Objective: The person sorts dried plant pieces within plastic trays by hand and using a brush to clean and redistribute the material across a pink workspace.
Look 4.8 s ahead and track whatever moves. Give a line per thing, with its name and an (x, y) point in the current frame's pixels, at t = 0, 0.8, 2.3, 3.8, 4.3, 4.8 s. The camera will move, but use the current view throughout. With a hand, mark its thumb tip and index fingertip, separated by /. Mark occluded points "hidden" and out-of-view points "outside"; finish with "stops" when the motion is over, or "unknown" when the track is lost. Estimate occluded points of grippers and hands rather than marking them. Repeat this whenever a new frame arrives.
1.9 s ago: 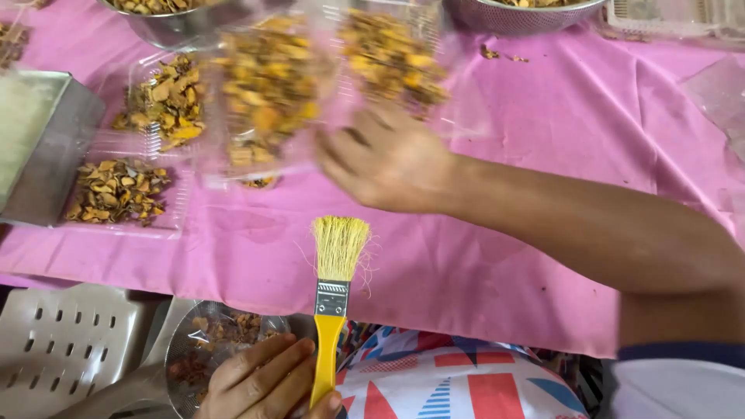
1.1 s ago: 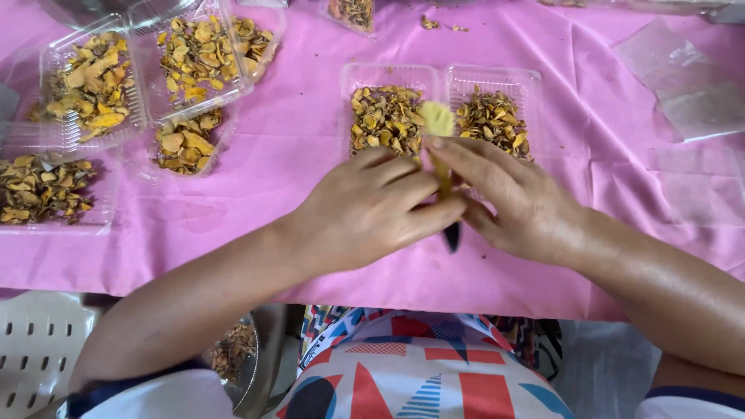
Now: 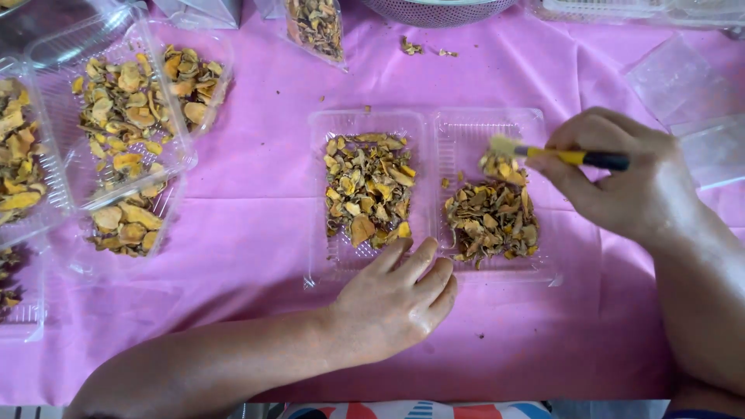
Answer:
yellow-handled paintbrush: (559, 155) (506, 214) (701, 146) (620, 190) (616, 188) (618, 304)
broad oval dried orange slice: hidden hidden hidden hidden (502, 235) (506, 211)
thin dried sliver: hidden hidden hidden (543, 267) (578, 297) (578, 297)
left hand: (439, 290)/(450, 277) (436, 301)/(446, 291) (430, 234)/(442, 250) (507, 266)/(498, 275) (486, 225)/(472, 237) (488, 204)/(472, 235)
right hand: (533, 156)/(554, 154) (493, 250)/(503, 220) outside/(728, 126) (631, 157)/(606, 168) (637, 160)/(605, 166) (637, 297)/(636, 287)

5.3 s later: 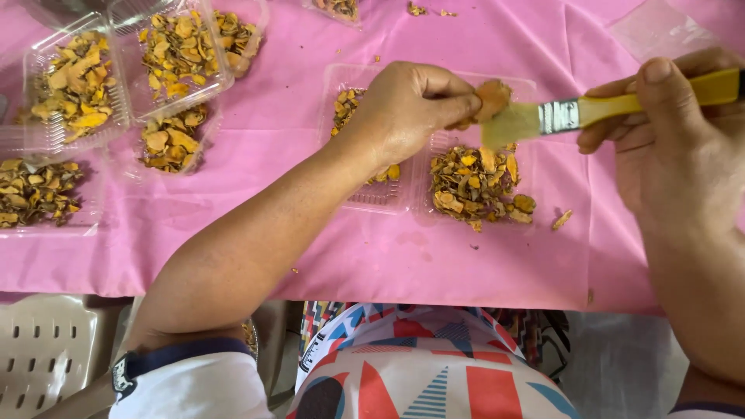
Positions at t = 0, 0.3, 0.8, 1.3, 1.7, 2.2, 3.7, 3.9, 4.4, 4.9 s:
yellow-handled paintbrush: (611, 107) (612, 110) (651, 92) (663, 81) (639, 93) (700, 94) (661, 84) (664, 81) (663, 85) (602, 70)
broad oval dried orange slice: (491, 98) (519, 60) (487, 90) (480, 109) stops
thin dried sliver: (562, 219) (562, 219) (562, 219) (552, 182) (546, 157) (535, 118) hidden hidden hidden hidden
left hand: (476, 105)/(481, 110) (498, 73)/(502, 75) (444, 93)/(461, 108) (530, 209)/(534, 212) (543, 249)/(562, 252) (540, 134)/(539, 132) (578, 303)/(582, 319) (574, 310)/(577, 317) (453, 62)/(461, 67) (565, 156)/(595, 139)
right hand: (654, 66)/(662, 74) (630, 73)/(637, 92) (686, 56)/(655, 77) (693, 48)/(671, 75) (667, 50)/(651, 102) outside/(688, 64) (696, 42)/(670, 77) (701, 46)/(667, 68) (706, 54)/(659, 72) (732, 72)/(688, 83)

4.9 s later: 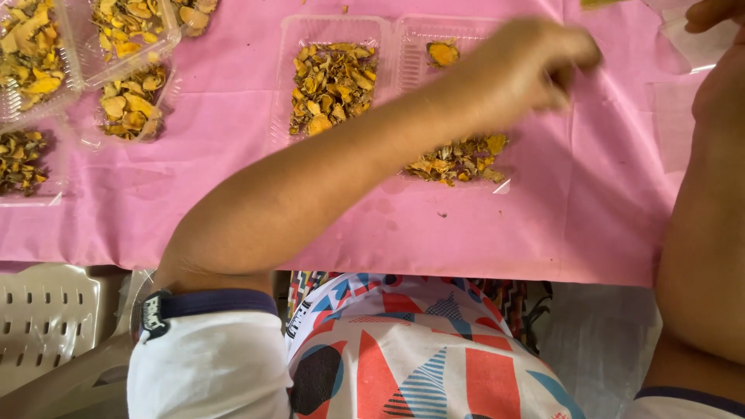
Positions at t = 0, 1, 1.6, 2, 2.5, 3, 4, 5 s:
yellow-handled paintbrush: (605, 2) (554, 94) (606, 38) (670, 4) (574, 48) stops
oblong dried orange slice: hidden (448, 69) (468, 69) (454, 56) (438, 41) stops
left hand: (551, 104)/(584, 82) (441, 76)/(448, 81) (456, 67)/(456, 66) (410, 20)/(419, 28) (447, 102)/(470, 87) (444, 134)/(457, 146) (467, 149)/(483, 154) (418, 144)/(436, 156)
right hand: outside/(707, 13) (545, 87)/(556, 90) outside/(670, 4) outside (561, 34)/(573, 39) stops

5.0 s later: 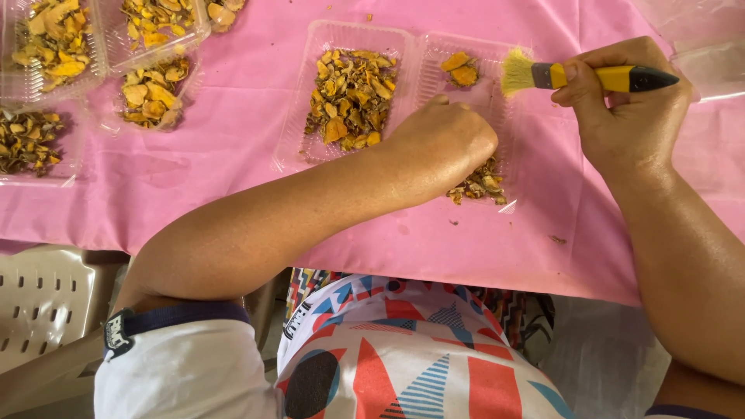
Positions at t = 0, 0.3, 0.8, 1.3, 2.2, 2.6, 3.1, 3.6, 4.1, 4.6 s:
yellow-handled paintbrush: (585, 77) (605, 77) (604, 90) (600, 79) (630, 66) (619, 68) (614, 69) (619, 70) (606, 97) (603, 125)
narrow dried yellow slice: hidden (461, 110) (465, 93) (485, 73) (450, 65) (438, 62) (438, 62) (438, 62) hidden hidden
left hand: (429, 156)/(447, 169) (433, 110)/(497, 92) (464, 100)/(458, 20) (460, 53)/(473, 58) (439, 77)/(454, 87) (430, 156)/(436, 170) (436, 165)/(460, 175) (431, 168)/(458, 172) (445, 135)/(471, 107) (458, 127)/(464, 89)
right hand: (572, 59)/(581, 68) (597, 58)/(613, 62) (616, 77)/(604, 75) (637, 43)/(645, 60) (654, 32)/(661, 43) (640, 34)/(637, 54) (627, 38)/(646, 51) (627, 38)/(641, 57) (627, 69)/(615, 78) (617, 99)/(617, 103)

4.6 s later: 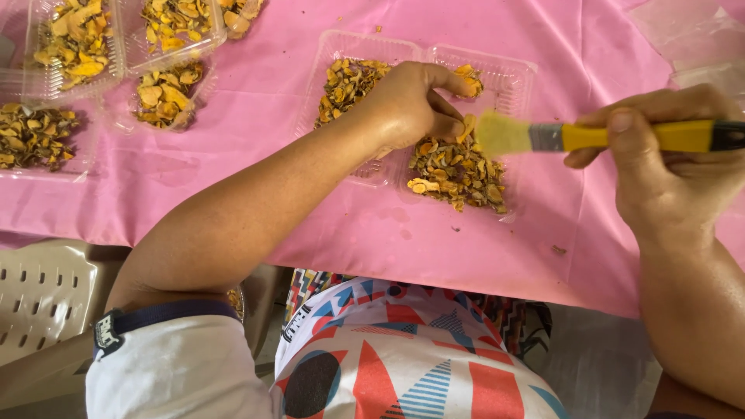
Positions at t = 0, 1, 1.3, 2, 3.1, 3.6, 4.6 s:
yellow-handled paintbrush: (603, 137) (608, 106) (629, 99) (612, 98) (568, 139) (593, 123) (630, 99)
left hand: (464, 137)/(470, 100) (463, 93)/(465, 49) (443, 65)/(450, 56) (450, 145)/(482, 125) (466, 104)/(477, 97) (470, 112)/(476, 90) (444, 75)/(459, 62)
right hand: (617, 112)/(617, 117) (620, 77)/(629, 91) (653, 62)/(661, 77) (617, 69)/(631, 82) (569, 118)/(571, 120) (606, 99)/(613, 110) (649, 64)/(653, 80)

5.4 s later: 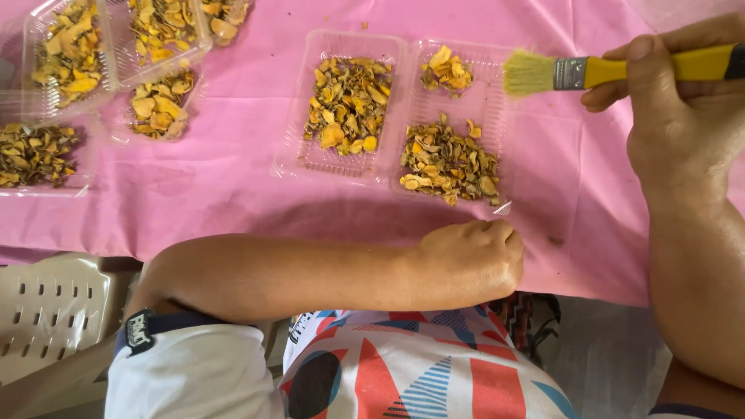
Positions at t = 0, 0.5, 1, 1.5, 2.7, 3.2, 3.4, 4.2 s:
yellow-handled paintbrush: (622, 70) (579, 111) (593, 82) (570, 85) (578, 86) (555, 141) (554, 124) (620, 81)
small curled dried chip: (464, 141) (442, 73) hidden hidden hidden hidden hidden hidden
dried orange-brown slice: hidden hidden hidden hidden hidden (448, 109) (442, 102) (451, 51)
left hand: (473, 249)/(487, 263) (468, 109)/(481, 69) (450, 51)/(449, 42) (403, 154)/(418, 168) (394, 143)/(430, 145) (447, 132)/(457, 115) (455, 126)/(462, 110) (427, 70)/(452, 55)
right hand: (646, 29)/(642, 47) (603, 105)/(613, 90) (588, 62)/(593, 68) (551, 71)/(563, 79) (565, 73)/(577, 76) (559, 117)/(563, 119) (565, 101)/(559, 105) (634, 50)/(617, 58)

